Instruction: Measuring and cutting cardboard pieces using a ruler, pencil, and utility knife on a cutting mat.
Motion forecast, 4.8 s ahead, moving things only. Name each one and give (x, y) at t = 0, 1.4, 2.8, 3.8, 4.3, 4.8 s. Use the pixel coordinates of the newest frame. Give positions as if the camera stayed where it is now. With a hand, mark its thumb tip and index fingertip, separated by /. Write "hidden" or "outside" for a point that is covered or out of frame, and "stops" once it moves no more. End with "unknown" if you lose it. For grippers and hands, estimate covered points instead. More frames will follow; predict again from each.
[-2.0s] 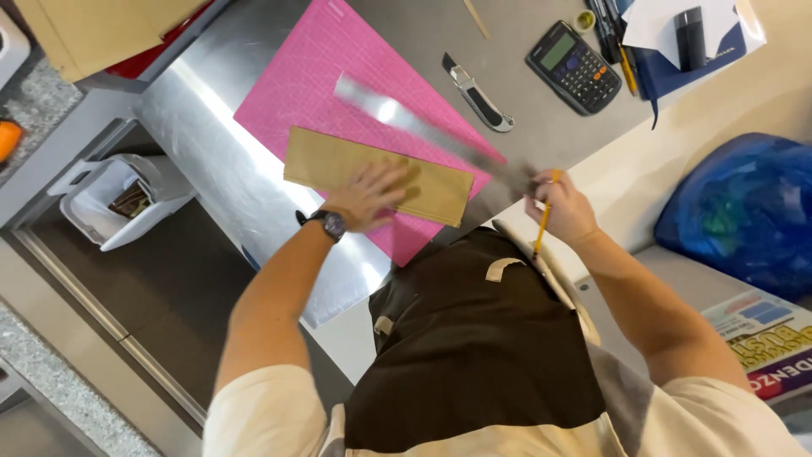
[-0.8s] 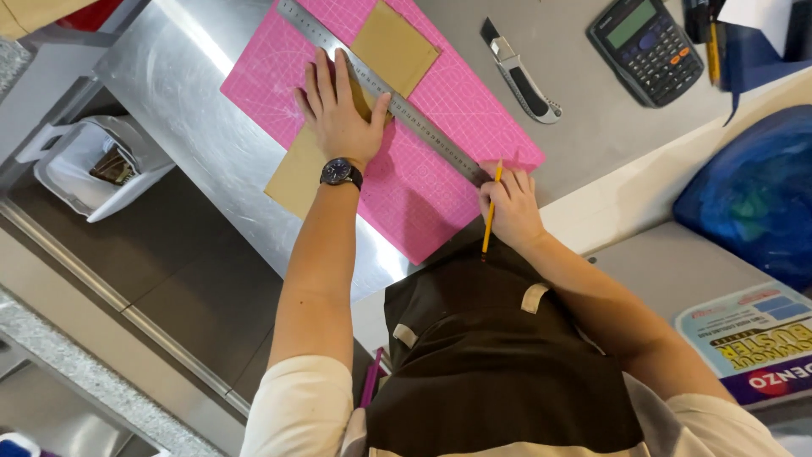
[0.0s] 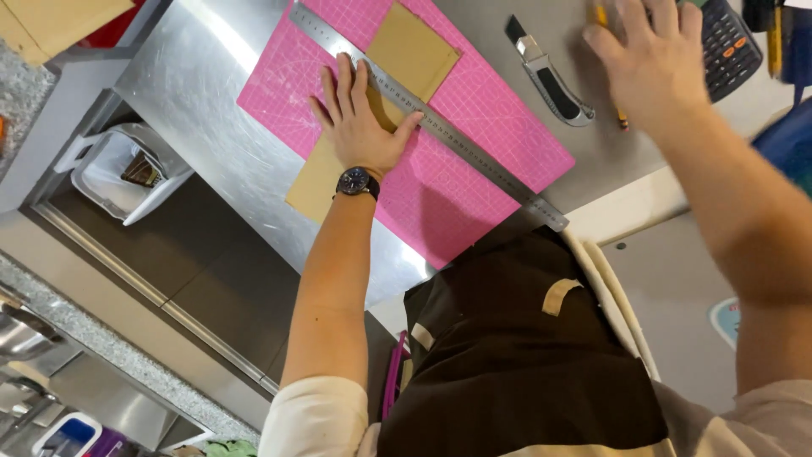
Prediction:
steel ruler: (428, 117) (426, 123) (436, 132) (413, 108) (417, 109) (419, 111)
yellow pencil: (610, 61) (596, 71) stops
silver and black utility knife: (549, 74) (549, 74) (549, 74) (481, 156) (480, 155) (467, 132)
long rectangular cardboard strip: (369, 117) (357, 101) (369, 109) (360, 127) stops
left hand: (422, 112)/(361, 60) (403, 107)/(346, 59) (405, 110)/(347, 61) (414, 110)/(356, 63) stops
right hand: (617, 50)/(594, 33) (483, 171)/(487, 159) (484, 171)/(483, 157) (467, 173)/(482, 136) (468, 170)/(482, 142) (460, 158)/(472, 111)

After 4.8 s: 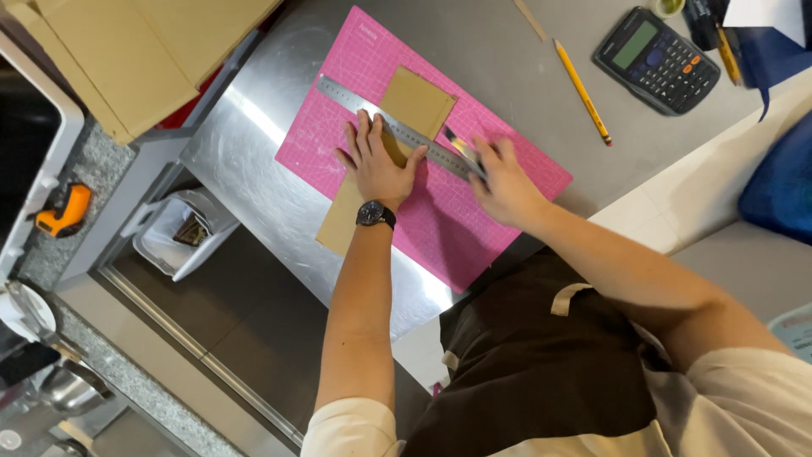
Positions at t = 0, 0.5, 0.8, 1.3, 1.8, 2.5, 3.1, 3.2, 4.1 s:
steel ruler: (429, 149) (412, 137) (407, 138) (421, 141) (434, 148) (428, 138) stops
silver and black utility knife: (469, 156) (405, 127) (396, 126) (431, 145) (429, 107) (500, 132) (494, 135) stops
long rectangular cardboard strip: (383, 165) (376, 164) (376, 163) (371, 161) (353, 201) (358, 205) (337, 231) (337, 223) (346, 208)
small square cardboard offcut: hidden hidden hidden hidden (419, 93) (425, 96) (347, 194) (322, 207) (187, 227)
left hand: (427, 146)/(376, 114) (419, 149)/(374, 112) (397, 149)/(372, 111) (418, 140)/(368, 106) (424, 140)/(368, 107) (405, 193)/(367, 149) (347, 194)/(343, 193) (314, 223)/(322, 222) (273, 243)/(242, 239)
right hand: (467, 181)/(473, 141) (427, 145)/(399, 106) (426, 142)/(394, 112) (455, 160)/(416, 129) (449, 131)/(422, 93) (451, 151)/(452, 94) (358, 235)/(314, 187) (347, 245)/(307, 195) (457, 192)/(455, 157)

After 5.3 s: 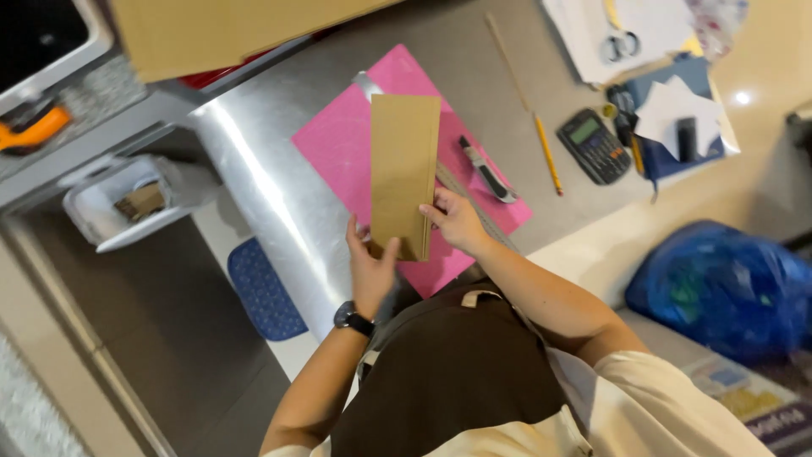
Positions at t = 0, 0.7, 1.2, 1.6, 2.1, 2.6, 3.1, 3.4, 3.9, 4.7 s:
long rectangular cardboard strip: (403, 176) (497, 91) outside stops
large flattened cardboard box: (235, 28) (235, 28) (235, 28) (235, 28) (235, 28) (235, 28) (235, 28) (235, 28) outside (254, 178)
left hand: (399, 239)/(352, 214) (429, 232)/(425, 221) (453, 214)/(442, 204) (455, 152)/(452, 107) (287, 240)/(298, 242) (93, 207)/(129, 222) (246, 125)/(244, 120) (284, 32)/(297, 36) (305, 37)/(305, 43) (271, 257)/(258, 246)
right hand: (416, 206)/(415, 199) (541, 165)/(544, 156) (519, 99)/(535, 91) (499, 134)/(503, 132) (428, 182)/(427, 166) (429, 203)/(429, 188) (442, 218)/(444, 209) (481, 214)/(483, 192) (488, 207)/(488, 193) (479, 205)/(484, 196)

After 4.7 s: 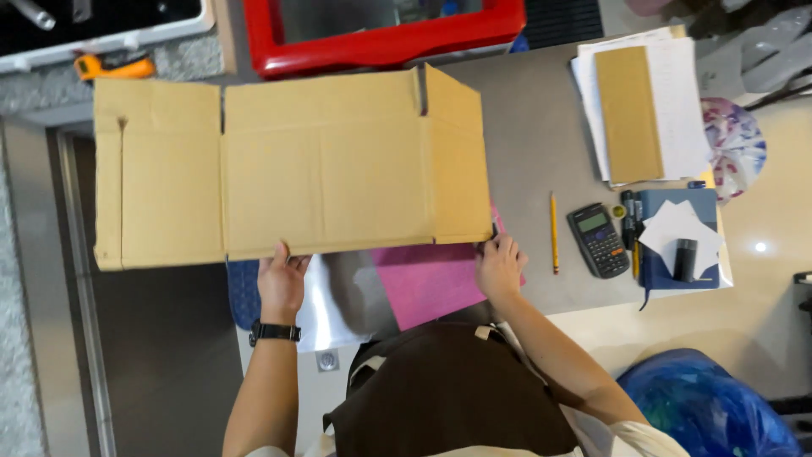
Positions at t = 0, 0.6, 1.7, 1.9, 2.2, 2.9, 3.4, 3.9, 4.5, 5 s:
steel ruler: (452, 192) (452, 192) (452, 192) (452, 192) (452, 192) (452, 192) (452, 192) (455, 184) (492, 202) (500, 244)
large flattened cardboard box: (292, 168) (240, 257) (296, 287) (304, 291) (305, 294) (286, 298) (286, 297) (291, 295) (297, 286) (292, 277)
left hand: (279, 241)/(271, 228) (225, 328)/(220, 317) (293, 366)/(295, 365) (301, 366)/(307, 369) (327, 319)/(299, 322) (415, 250)/(372, 226) (392, 253)/(362, 234) (392, 244)/(365, 234) (373, 232)/(368, 231) (375, 222)/(370, 220)
right hand: (479, 258)/(486, 251) (469, 256)/(478, 235) (458, 257)/(466, 233) (455, 278)/(450, 256) (458, 280)/(452, 261) (470, 281)/(467, 263) (489, 261)/(489, 239) (494, 257)/(496, 246) (532, 267)/(545, 255) (554, 295)/(564, 282)

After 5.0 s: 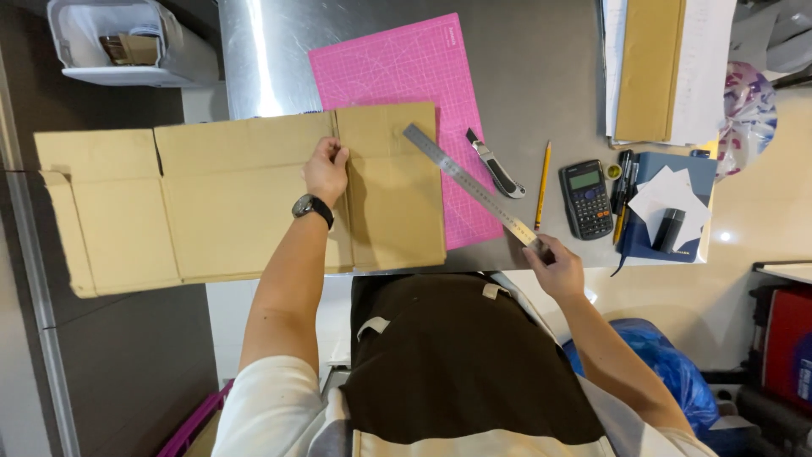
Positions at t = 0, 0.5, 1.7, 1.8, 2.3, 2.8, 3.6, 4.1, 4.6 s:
steel ruler: (476, 190) (455, 210) (456, 166) (448, 170) (422, 188) (430, 203) (436, 200) (441, 202) (442, 203)
yellow pencil: (543, 185) (543, 185) (543, 185) (543, 185) (543, 185) (542, 178) (443, 236) (444, 234) (443, 228)
large flattened cardboard box: (247, 199) (221, 153) (246, 156) (249, 166) (275, 185) (276, 185) (281, 192) stops
left hand: (346, 150)/(341, 148) (335, 160)/(332, 156) (348, 126)/(336, 128) (346, 124)/(336, 130) (411, 117)/(405, 80) (420, 132)/(413, 93) (422, 136)/(413, 85) (425, 134)/(418, 81) (425, 129)/(420, 84)
right hand: (522, 252)/(535, 239) (516, 251)/(522, 235) (493, 245)/(504, 229) (479, 247)/(491, 229) (423, 259)/(440, 234) (541, 189)/(557, 172) (427, 227)/(434, 230) (445, 230)/(441, 230) (436, 216)/(440, 221)

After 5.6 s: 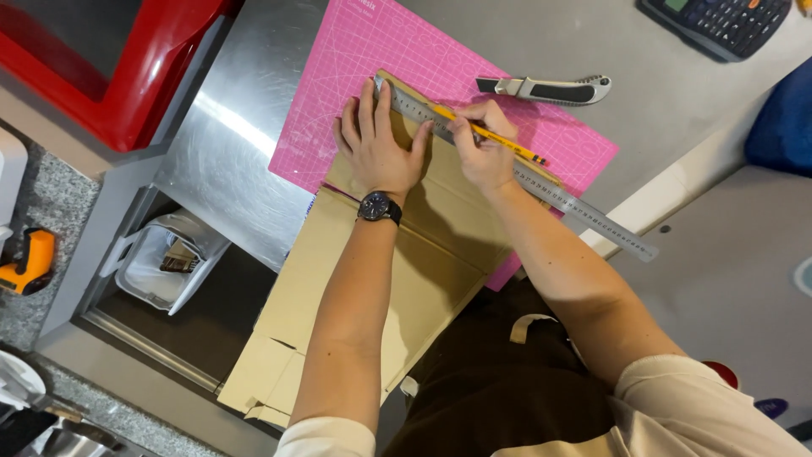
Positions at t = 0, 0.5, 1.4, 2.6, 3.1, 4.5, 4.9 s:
steel ruler: (516, 169) (511, 166) (506, 163) (520, 160) (527, 170) (495, 143) (510, 102)
yellow pencil: (488, 133) (485, 134) (484, 136) (585, 202) (587, 219) (594, 124) (563, 83)
silver and black utility knife: (544, 89) (544, 89) (544, 89) (544, 89) (544, 89) (544, 89) (522, 34)
large flattened cardboard box: (374, 279) (374, 279) (374, 279) (353, 301) (349, 299) (309, 312) (314, 312)
left hand: (428, 122)/(383, 84) (425, 120)/(380, 85) (425, 119)/(381, 84) (357, 223)/(297, 210) (381, 178)/(326, 156) (420, 220)/(389, 195) (421, 213)/(386, 192)
right hand: (456, 116)/(455, 119) (457, 115)/(455, 120) (457, 112)/(457, 118) (558, 197)/(578, 197) (560, 208)/(582, 212) (575, 135)/(579, 125) (547, 94)/(549, 90)

